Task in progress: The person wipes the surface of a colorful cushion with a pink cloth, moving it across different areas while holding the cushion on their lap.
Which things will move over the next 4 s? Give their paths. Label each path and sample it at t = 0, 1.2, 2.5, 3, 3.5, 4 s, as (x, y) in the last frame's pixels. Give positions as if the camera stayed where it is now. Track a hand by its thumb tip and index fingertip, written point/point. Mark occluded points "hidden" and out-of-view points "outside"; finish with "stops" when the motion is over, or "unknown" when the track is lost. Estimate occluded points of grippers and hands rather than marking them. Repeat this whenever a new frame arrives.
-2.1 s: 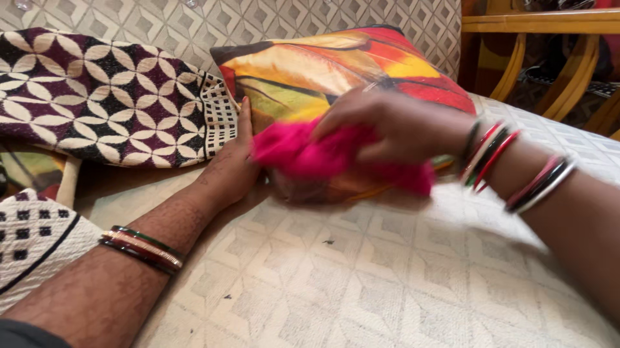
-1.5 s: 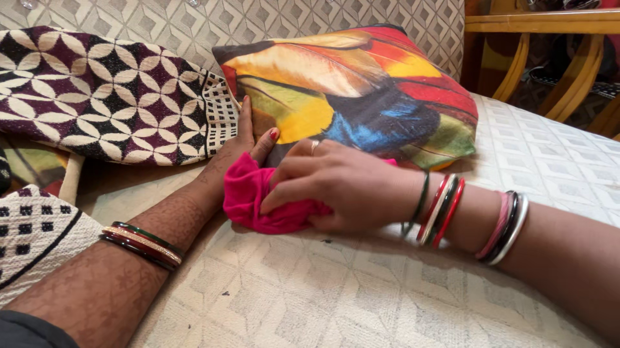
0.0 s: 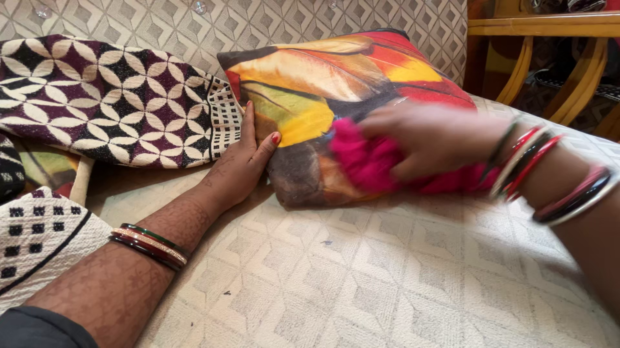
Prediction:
pink cloth: (378, 162) (312, 190) (461, 131) (368, 158) (472, 129) (461, 112)
left hand: (275, 137)/(245, 103) (267, 135)/(236, 102) (333, 198)/(347, 149) (334, 203)/(344, 152) (332, 204)/(349, 155) (334, 203)/(350, 155)
right hand: (392, 173)/(355, 135) (336, 202)/(309, 174) (461, 130)/(456, 103) (383, 178)/(370, 141) (469, 134)/(468, 97) (447, 107)/(441, 86)

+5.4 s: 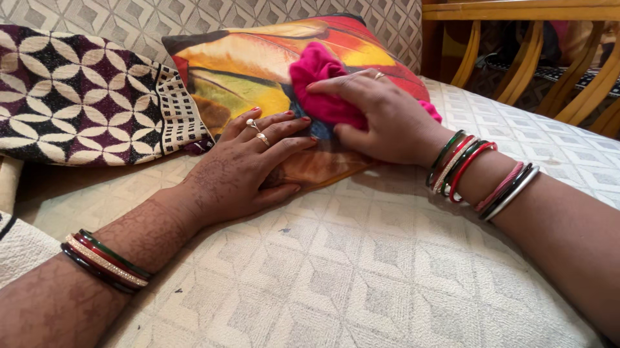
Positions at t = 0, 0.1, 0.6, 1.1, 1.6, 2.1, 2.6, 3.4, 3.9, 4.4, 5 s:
pink cloth: (329, 87) (327, 87) (342, 80) (300, 68) (219, 174) (350, 92) (420, 101) (437, 82) (431, 81) (428, 77) (395, 78)
colorful feather-print cushion: (291, 95) (288, 96) (300, 99) (314, 108) (318, 90) (301, 105) (308, 104) (341, 129) (332, 129) (333, 137) (329, 142)
left hand: (299, 192)/(312, 140) (298, 192)/(312, 140) (262, 134)/(254, 91) (263, 138)/(256, 98) (190, 98)/(207, 94) (233, 120)/(223, 102) (231, 118)/(197, 90) (221, 91)/(244, 121) (200, 84)/(163, 50) (190, 110)/(183, 117) (187, 124)/(178, 124)
right hand: (343, 129)/(315, 87) (350, 124)/(321, 84) (349, 105)/(330, 82) (303, 79)/(287, 55) (229, 202)/(210, 187) (342, 62)/(341, 42) (409, 66)/(406, 73) (426, 70)/(433, 55) (419, 66)/(428, 51) (415, 63)/(422, 46) (374, 66)/(376, 38)

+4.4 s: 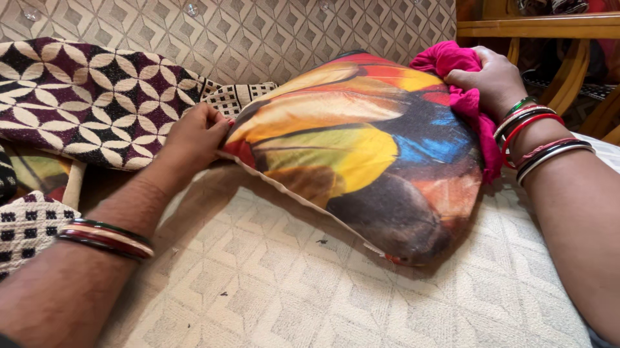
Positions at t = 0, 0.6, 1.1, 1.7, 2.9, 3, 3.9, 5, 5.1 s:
pink cloth: (463, 92) (430, 93) (267, 199) (284, 198) (254, 160) (265, 133) (375, 122) (360, 171) (297, 172)
colorful feather-print cushion: (363, 150) (360, 155) (373, 124) (379, 123) (382, 140) (383, 149) (372, 156) (395, 146) (397, 135)
left hand: (229, 121)/(222, 128) (225, 134)/(217, 135) (223, 140)/(213, 136) (233, 144)/(226, 138) (232, 119)/(235, 124) (243, 123)/(239, 114) (239, 131)/(243, 133) (259, 170)/(272, 178) (263, 164)/(271, 177)
right hand: (451, 77)/(458, 61) (408, 81)/(411, 54) (292, 238)/(255, 216) (313, 201)/(284, 199) (263, 177)/(240, 153) (273, 146)/(258, 122) (344, 111)/(325, 98) (315, 145)/(285, 133) (291, 180)/(256, 175)

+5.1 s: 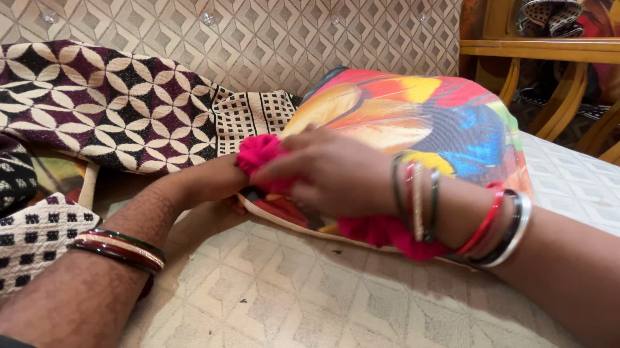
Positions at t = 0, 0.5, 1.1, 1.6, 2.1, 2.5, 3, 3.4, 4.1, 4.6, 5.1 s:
pink cloth: (300, 184) (343, 103) (295, 170) (327, 106) (322, 114) (251, 200) (340, 242) (344, 240) (407, 104) (264, 198) (412, 111)
colorful feather-print cushion: (397, 150) (374, 158) (397, 147) (354, 169) (356, 170) (396, 151) (386, 149) (394, 146) (379, 171) (382, 152) (383, 176)
left hand: (264, 174)/(271, 187) (265, 154)/(272, 163) (262, 164)/(262, 173) (259, 157)/(262, 167) (255, 163)/(263, 160) (230, 141)/(247, 153) (270, 160)/(272, 166) (271, 158)/(277, 167) (258, 153)/(266, 158) (265, 183)/(263, 177) (257, 121)/(251, 109)
right hand: (293, 192)/(259, 185) (338, 89)/(326, 77) (271, 164)/(255, 158) (329, 98)/(317, 78) (310, 110)/(300, 101) (263, 204)/(229, 188) (350, 246)/(317, 246) (287, 216)/(248, 218) (412, 106)/(409, 71) (288, 231)/(238, 208) (415, 95)/(428, 58)

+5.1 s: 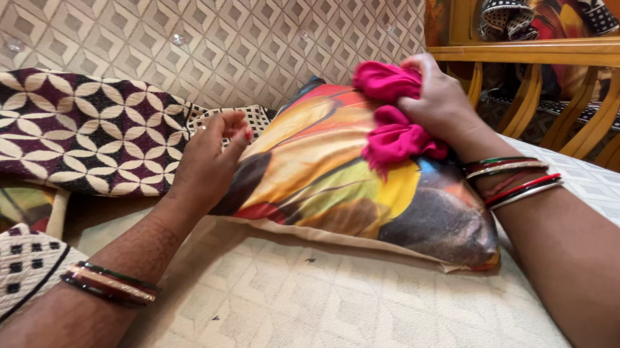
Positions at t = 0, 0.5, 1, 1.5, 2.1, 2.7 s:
pink cloth: (395, 114) (278, 181) (251, 146) (231, 166) (257, 177) (288, 75)
colorful feather-print cushion: (358, 174) (358, 174) (369, 156) (368, 143) (376, 140) (421, 39)
left hand: (247, 131)/(241, 119) (270, 144)/(264, 96) (266, 164)/(259, 137) (237, 130)/(237, 108) (258, 148)/(245, 115) (274, 43)/outside
right hand: (397, 99)/(407, 64) (303, 134)/(281, 121) (304, 238)/(268, 158) (316, 156)/(303, 101) (326, 160)/(326, 96) (450, 17)/outside

